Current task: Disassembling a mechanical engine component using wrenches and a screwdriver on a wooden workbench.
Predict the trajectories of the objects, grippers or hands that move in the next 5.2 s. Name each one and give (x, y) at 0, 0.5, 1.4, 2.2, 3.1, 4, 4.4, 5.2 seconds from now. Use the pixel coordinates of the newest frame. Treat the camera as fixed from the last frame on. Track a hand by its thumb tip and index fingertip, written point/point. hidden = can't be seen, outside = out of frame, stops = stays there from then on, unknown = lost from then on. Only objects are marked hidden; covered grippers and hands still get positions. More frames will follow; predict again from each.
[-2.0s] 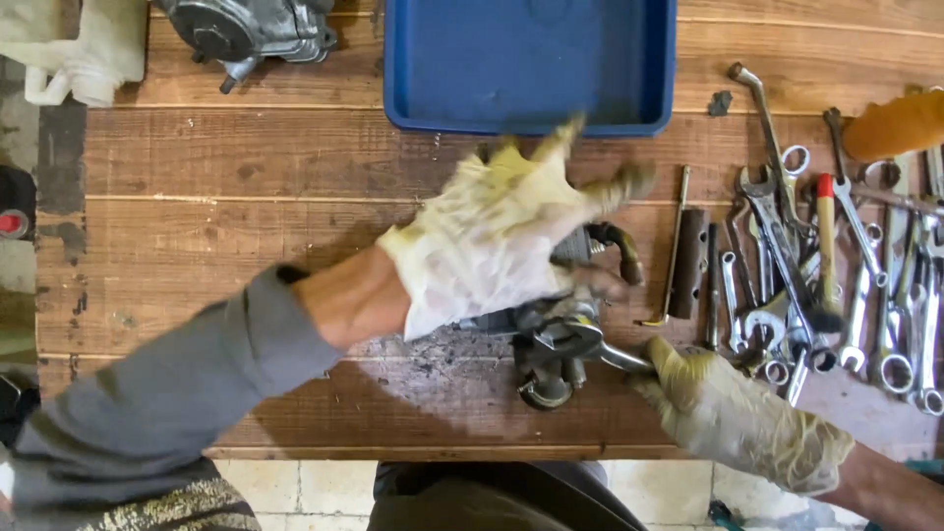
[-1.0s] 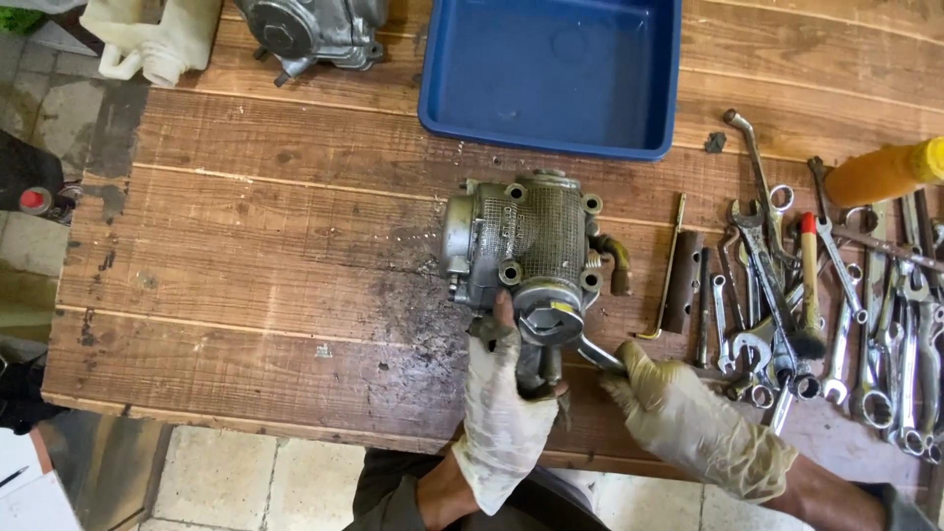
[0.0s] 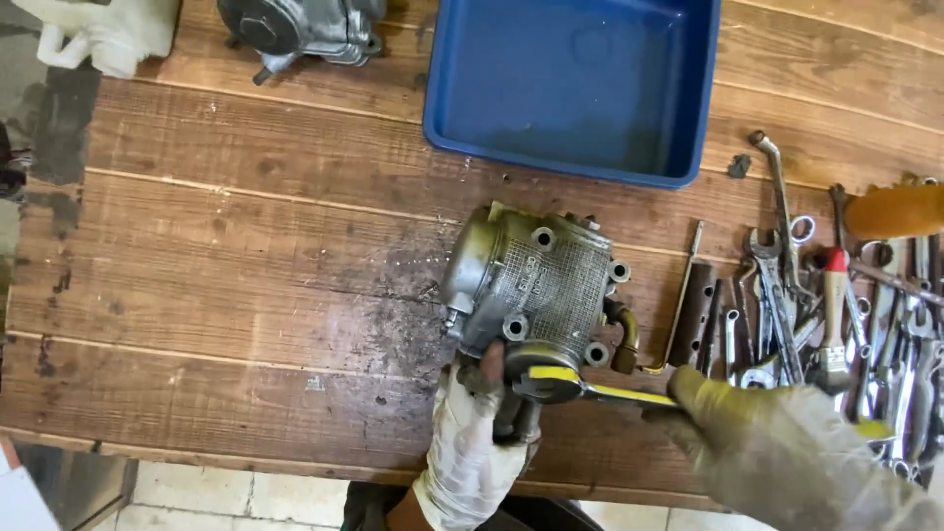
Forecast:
large chrome combination wrench: (701, 409) (745, 454) (649, 417) (651, 416) (652, 413) stops
round metal valve cap: (544, 378) (527, 366) (520, 369) (525, 365) (524, 369) (520, 379) (522, 386) (521, 388)
left hand: (538, 401)/(501, 344) (507, 421)/(481, 353) (563, 403)/(500, 341) (537, 391)/(522, 354) (549, 387)/(515, 341) (554, 411)/(507, 340) (551, 406)/(506, 337) (547, 400)/(501, 337)
right hand: (663, 428)/(673, 412) (724, 473)/(719, 466) (631, 403)/(640, 363) (634, 400)/(643, 364) stops

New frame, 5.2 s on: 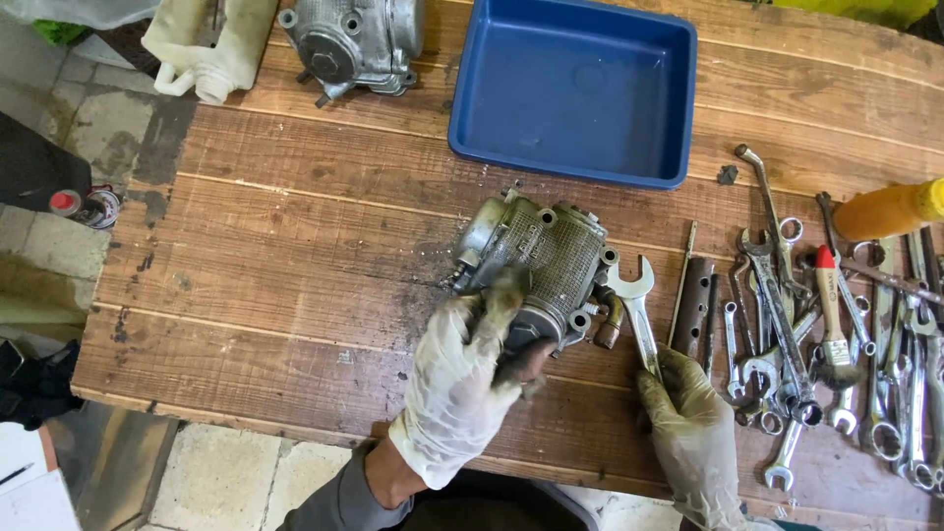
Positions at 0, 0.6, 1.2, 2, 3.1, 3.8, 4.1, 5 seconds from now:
round metal valve cap: (528, 332) (530, 329) (530, 331) (529, 332) (522, 121) (523, 107) stops
left hand: (552, 348)/(510, 278) (528, 364)/(537, 315) (542, 334)/(545, 282) (550, 351)/(505, 295) (550, 105)/(549, 94) (500, 283)/(501, 232) (527, 343)/(500, 319) (466, 295)/(473, 280)

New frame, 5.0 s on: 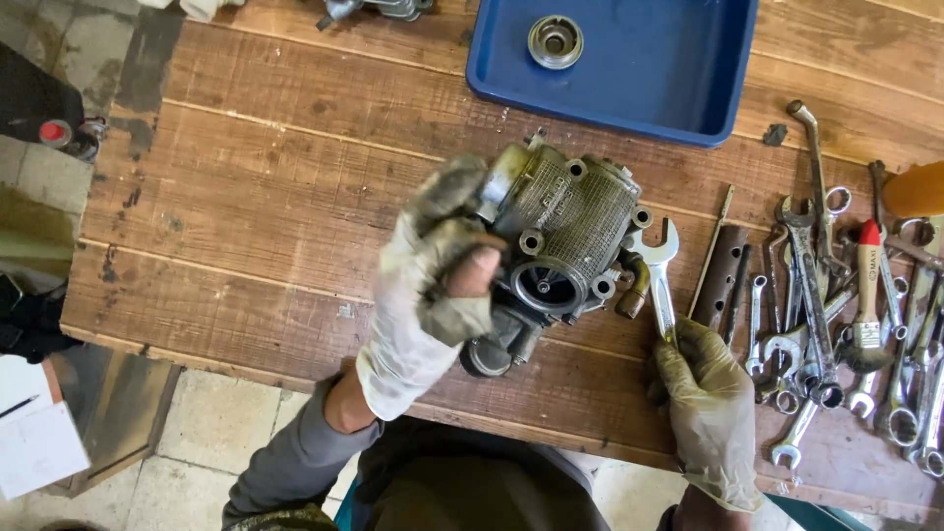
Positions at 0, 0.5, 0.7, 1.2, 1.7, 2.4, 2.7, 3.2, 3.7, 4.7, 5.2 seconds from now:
grey metal cylinder head with bent pipe: (558, 232) (569, 229) (568, 226) (560, 226) (533, 220) (530, 221) (524, 219) (522, 223) (520, 225) (516, 227) (520, 211)
large chrome combination wrench: (673, 361) (674, 360) (673, 364) (675, 362) (679, 365) (655, 377) (645, 366) (626, 368) (612, 369) (597, 387) (607, 385)
round metal valve cap: hidden hidden hidden hidden (624, 233) (624, 233) (623, 236) (618, 240) (612, 241) (590, 252) (592, 248)
left hand: (491, 253)/(499, 237) (618, 320)/(573, 189) (621, 308)/(579, 184) (594, 307)/(605, 204) (508, 297)/(584, 208) (594, 305)/(636, 159) (574, 302)/(612, 192) (562, 307)/(608, 204) (580, 312)/(612, 198) (577, 320)/(596, 179) (576, 309)/(588, 174)
right hand: (663, 346)/(663, 323) (664, 347)/(662, 319) (663, 349)/(660, 324) (649, 356)/(661, 323) (675, 362)/(681, 312) (659, 397)/(642, 323) (645, 382)/(636, 313) (626, 380)/(619, 313) (599, 404)/(631, 315) (578, 435)/(607, 359) unknown

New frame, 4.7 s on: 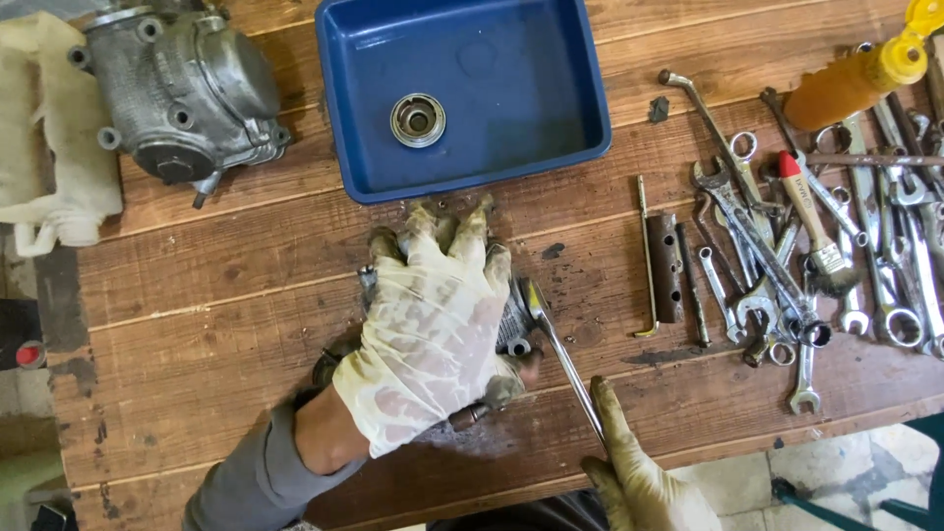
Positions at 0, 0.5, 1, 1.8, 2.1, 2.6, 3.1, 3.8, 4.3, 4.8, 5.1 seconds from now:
grey metal cylinder head with bent pipe: (447, 316) (444, 297) (446, 308) (446, 316) (444, 332) (439, 343) stops
large chrome combination wrench: (593, 419) (600, 415) (608, 412) (631, 362) (626, 340) (627, 386) stops
round metal valve cap: (528, 302) (528, 301) (527, 299) (528, 308) (528, 308) (526, 313) (530, 319) (531, 312) (530, 314) (523, 324) (519, 308)
left hand: (538, 382)/(497, 247) (531, 376)/(488, 242) (536, 376)/(505, 257) (530, 384)/(505, 257) (513, 406)/(507, 265) (522, 423)/(528, 245) (521, 426)/(532, 256) (522, 389)/(537, 264) (523, 411)/(537, 257) (523, 399)/(530, 253) (522, 402)/(536, 257)

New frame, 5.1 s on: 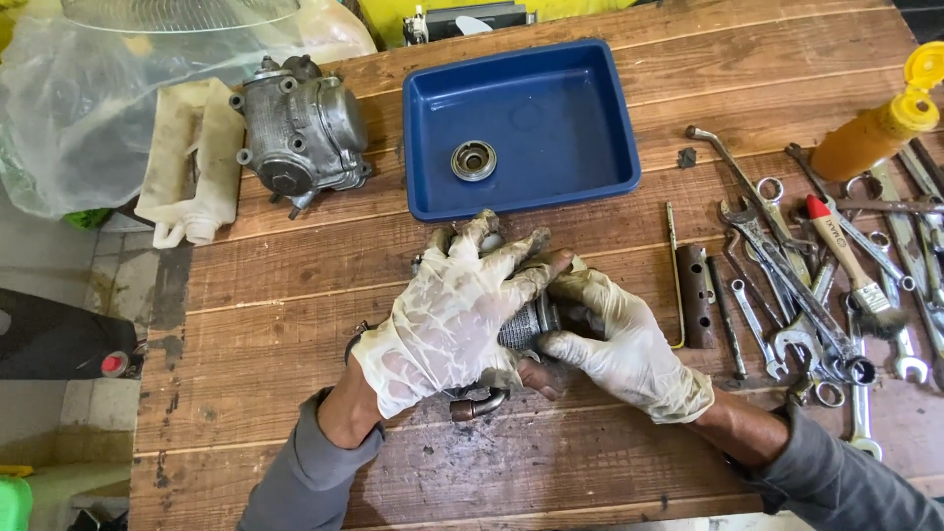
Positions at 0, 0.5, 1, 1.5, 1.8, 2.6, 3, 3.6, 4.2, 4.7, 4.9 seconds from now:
round metal valve cap: (550, 317) (554, 315) (555, 315) (553, 325) (553, 321) (560, 321) (572, 326) (601, 269) (551, 160) (545, 168) (545, 168)
left hand: (548, 395)/(566, 254) (547, 394)/(573, 251) (547, 395)/(574, 255) (545, 398)/(572, 254) (548, 399)/(573, 253) (548, 397)/(568, 259) (548, 396)/(562, 266) (551, 396)/(559, 274) (551, 401)/(560, 243) (492, 223)/(520, 173) (449, 242)/(473, 193)
right hand: (547, 348)/(547, 278) (546, 342)/(546, 282) (551, 352)/(547, 280) (560, 350)/(546, 290) (549, 337)/(545, 281) (556, 354)/(554, 277) (554, 328)/(545, 280) (610, 267)/(591, 225) (555, 144)/(546, 113) (614, 247)/(601, 212) (618, 269)/(604, 240)

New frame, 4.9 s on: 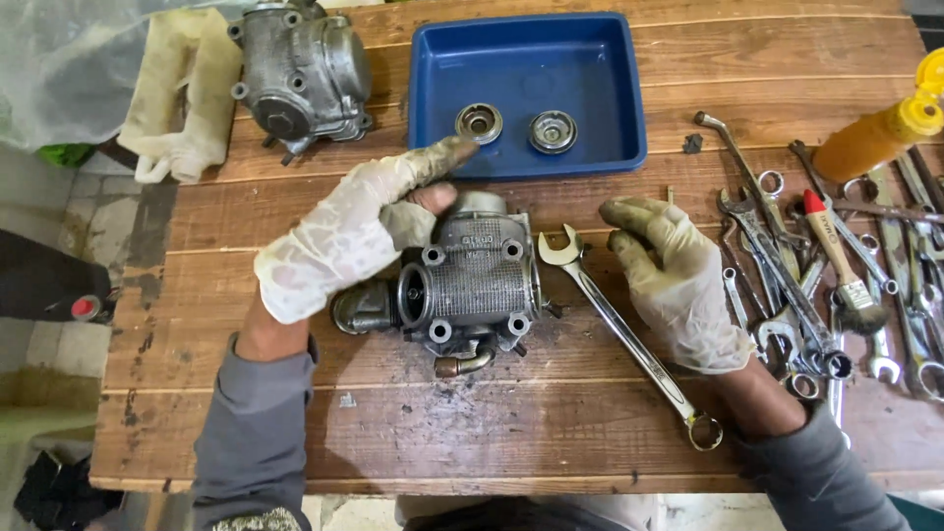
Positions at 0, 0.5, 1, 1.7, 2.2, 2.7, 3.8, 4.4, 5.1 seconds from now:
left hand: (449, 190)/(477, 145) (482, 245)/(508, 187) (489, 246)/(506, 201) (486, 247)/(494, 206) (486, 249)/(488, 213) (489, 249)/(497, 208) (449, 398)/(411, 372) (476, 385)/(460, 380) (491, 362)/(482, 356)
right hand: (615, 239)/(605, 208) (572, 270)/(559, 250) (568, 278)/(556, 251) (568, 283)/(553, 253) stops

